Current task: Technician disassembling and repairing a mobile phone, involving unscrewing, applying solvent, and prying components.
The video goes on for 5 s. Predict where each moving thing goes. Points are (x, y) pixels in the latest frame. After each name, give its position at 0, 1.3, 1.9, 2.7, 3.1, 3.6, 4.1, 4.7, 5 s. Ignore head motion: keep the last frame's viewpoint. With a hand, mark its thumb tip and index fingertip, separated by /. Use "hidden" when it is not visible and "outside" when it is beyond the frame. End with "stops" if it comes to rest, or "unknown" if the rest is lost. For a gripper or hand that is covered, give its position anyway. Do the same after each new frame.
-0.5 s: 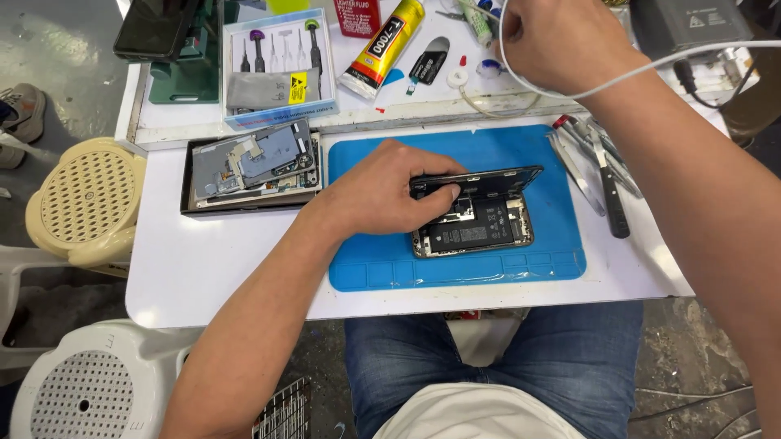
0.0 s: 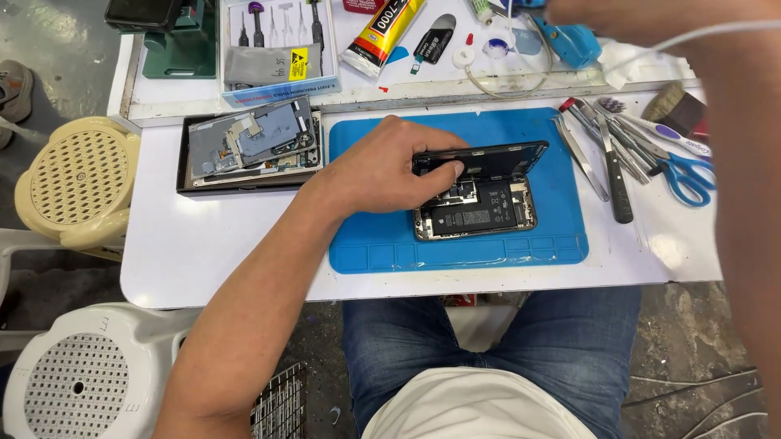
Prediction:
precision screwdriver with blue cap: hidden (567, 178) (556, 161) (527, 166) (502, 169) (505, 173) (508, 169) (521, 168) (541, 156)
left hand: (456, 167)/(471, 171) (458, 154)/(478, 139) (467, 136)/(459, 163) (469, 144)/(452, 178) (467, 146)/(482, 165) (470, 146)/(460, 179) (468, 146)/(485, 163) (467, 145)/(456, 180) (467, 145)/(457, 178)
right hand: (573, 0)/(581, 4) (537, 195)/(593, 132) (527, 178)/(595, 110) (504, 185)/(547, 122) (501, 177)/(491, 141) (505, 176)/(495, 143) (494, 185)/(504, 136) (498, 191)/(543, 117) (511, 177)/(572, 99)

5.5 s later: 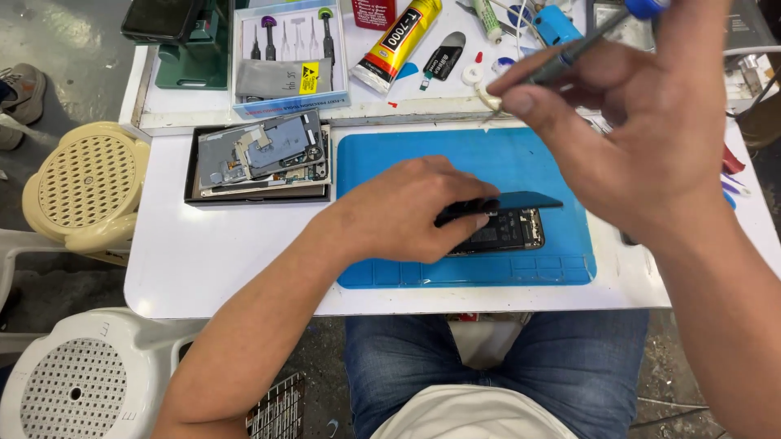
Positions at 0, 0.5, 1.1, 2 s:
opened black smartphone with hinged screen: (500, 207) (502, 226) (491, 232) (481, 189)
precision screwdriver with blue cap: (567, 57) (416, 79) (363, 84) (522, 186)
left hand: (482, 222)/(496, 197) (465, 247)/(491, 213) (474, 256)/(481, 226) (451, 201)/(457, 165)
right hand: (511, 95)/outside (402, 98)/(404, 97) (352, 110)/(355, 103) (499, 209)/(540, 145)

